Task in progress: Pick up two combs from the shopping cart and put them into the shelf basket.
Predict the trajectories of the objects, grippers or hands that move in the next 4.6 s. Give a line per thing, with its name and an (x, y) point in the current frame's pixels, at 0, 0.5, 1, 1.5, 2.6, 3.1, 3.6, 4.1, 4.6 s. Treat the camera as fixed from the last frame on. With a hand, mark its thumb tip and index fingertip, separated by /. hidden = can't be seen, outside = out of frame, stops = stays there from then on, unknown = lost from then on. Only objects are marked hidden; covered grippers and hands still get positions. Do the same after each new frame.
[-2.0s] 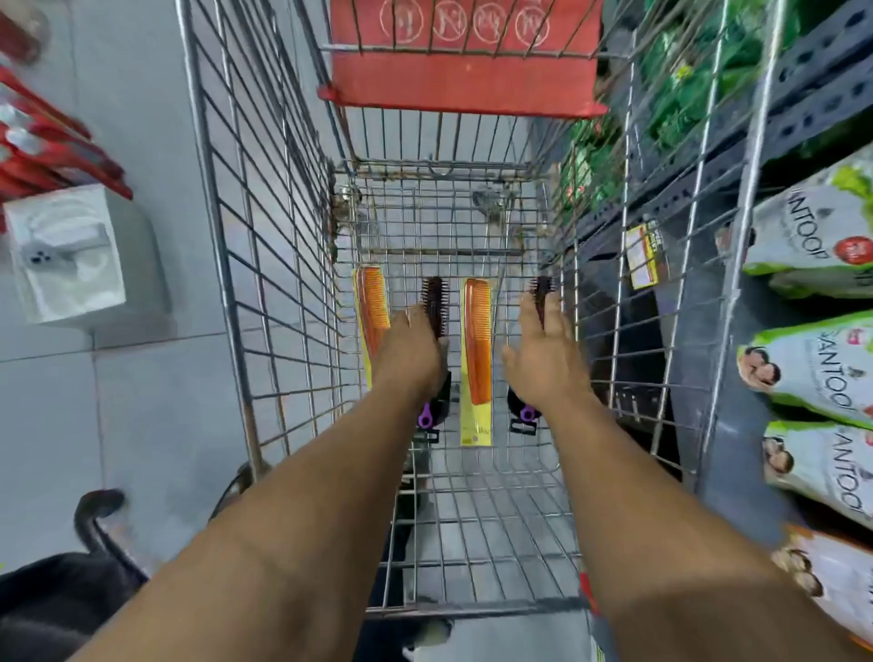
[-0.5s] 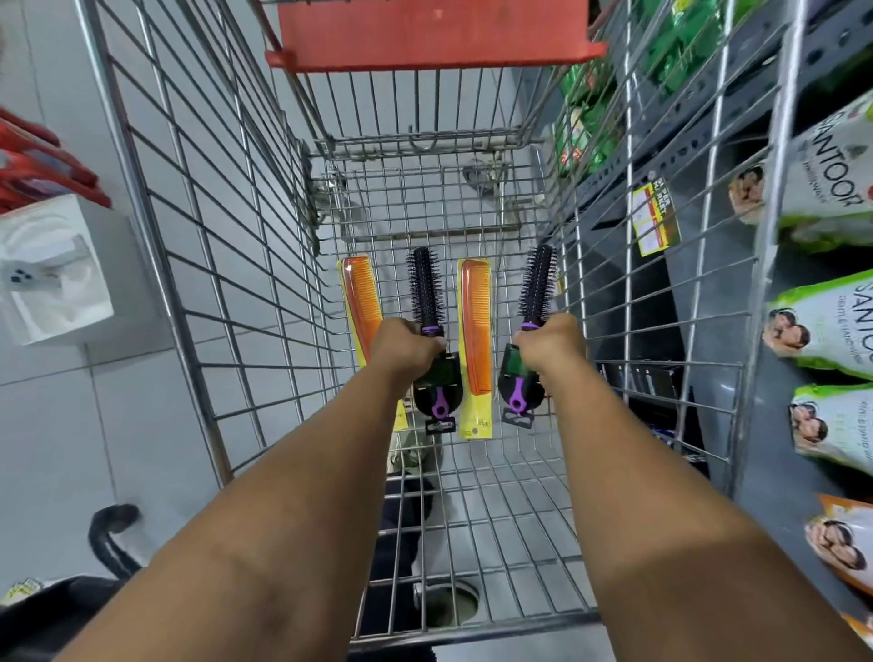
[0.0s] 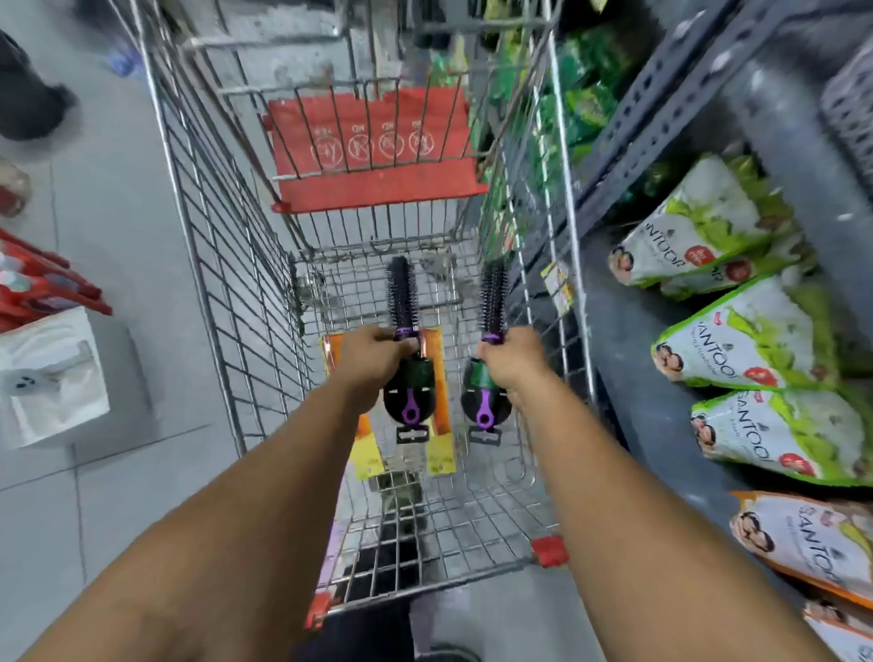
round black and purple hairbrush: (405, 341) (480, 316) outside outside outside outside outside stops
round black and purple hairbrush: (490, 344) (628, 334) outside outside outside outside outside stops
left hand: (419, 346)/(414, 344) (497, 306)/(501, 307) outside outside outside outside outside outside (328, 314)/(340, 324)
right hand: (479, 349)/(482, 347) (601, 304)/(619, 353) outside outside outside outside outside outside (522, 342)/(534, 301)

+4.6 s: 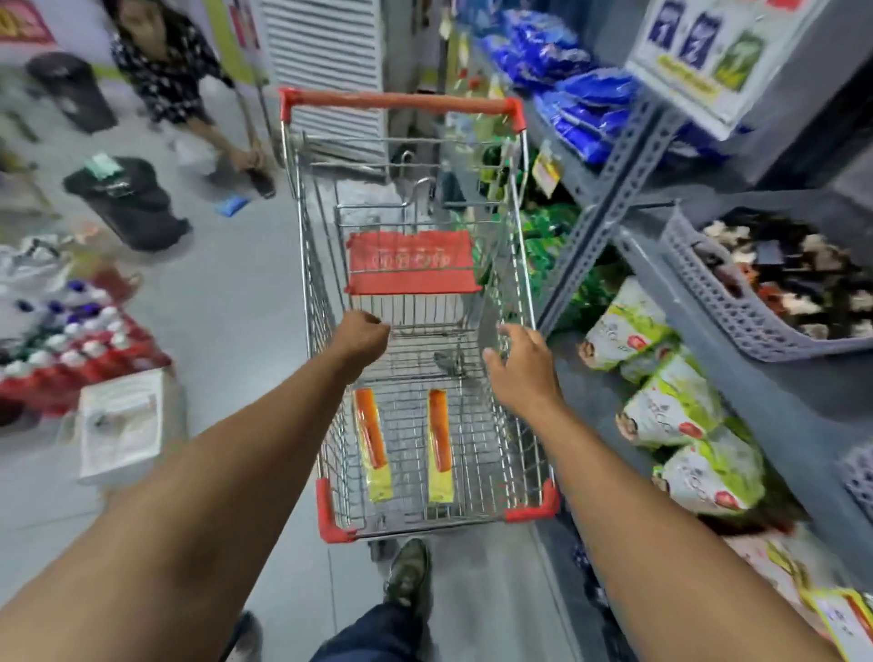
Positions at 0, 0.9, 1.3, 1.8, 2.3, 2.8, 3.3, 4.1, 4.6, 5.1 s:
orange comb on yellow card: (371, 442) (371, 442) (372, 449) (384, 443) (409, 389) (440, 343) (686, 363) outside outside outside
orange comb on yellow card: (439, 444) (439, 444) (439, 441) (449, 436) (467, 390) (508, 362) (853, 435) outside outside outside
left hand: (383, 333)/(389, 339) (382, 434)/(369, 426) (373, 446)/(355, 430) (385, 427)/(383, 432) (407, 384)/(414, 381) (439, 330)/(447, 332) (728, 346)/(749, 351) outside outside outside
right hand: (489, 348)/(498, 331) (440, 420)/(456, 412) (430, 442)/(454, 426) (448, 435)/(449, 435) (467, 378)/(473, 379) (510, 359)/(500, 349) (850, 413)/(845, 399) outside outside outside

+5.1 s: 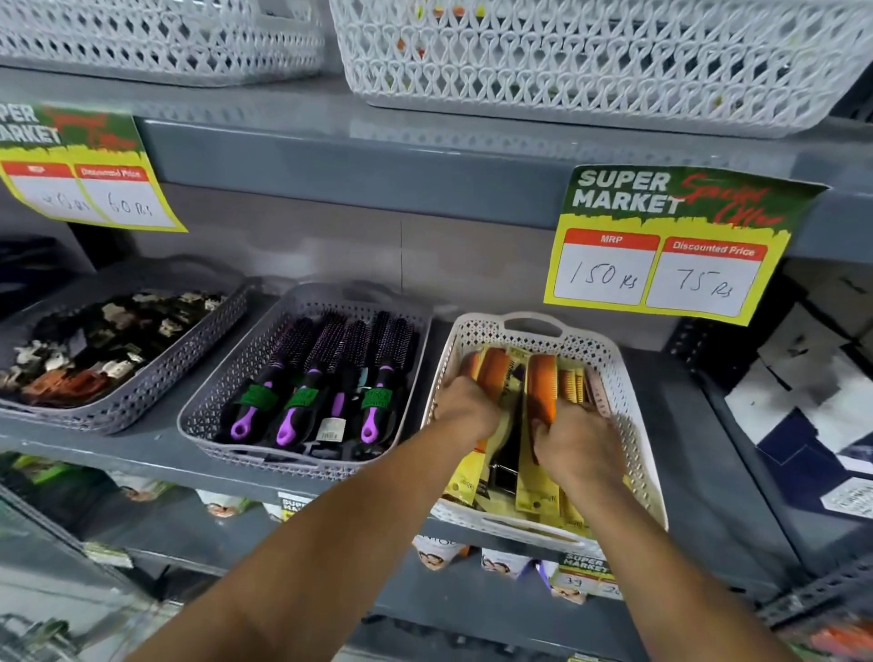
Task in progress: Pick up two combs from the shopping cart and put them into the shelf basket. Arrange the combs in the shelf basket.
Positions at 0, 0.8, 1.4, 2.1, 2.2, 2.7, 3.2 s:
orange comb on yellow card: (480, 423) (472, 428) (486, 413) (511, 424) stops
orange comb on yellow card: (540, 430) (538, 438) (539, 430) (556, 441) stops
left hand: (495, 406)/(471, 376) (455, 359)/(459, 359) (524, 492)/(534, 437) (515, 487)/(503, 424) (515, 482)/(503, 421) (309, 389)/(285, 377) (303, 415)/(297, 404)
right hand: (538, 419)/(551, 420) (539, 393)/(529, 368) (545, 451)/(563, 432) (549, 454)/(570, 421) (550, 449)/(570, 416) (359, 415)/(359, 382) (350, 434)/(358, 408)

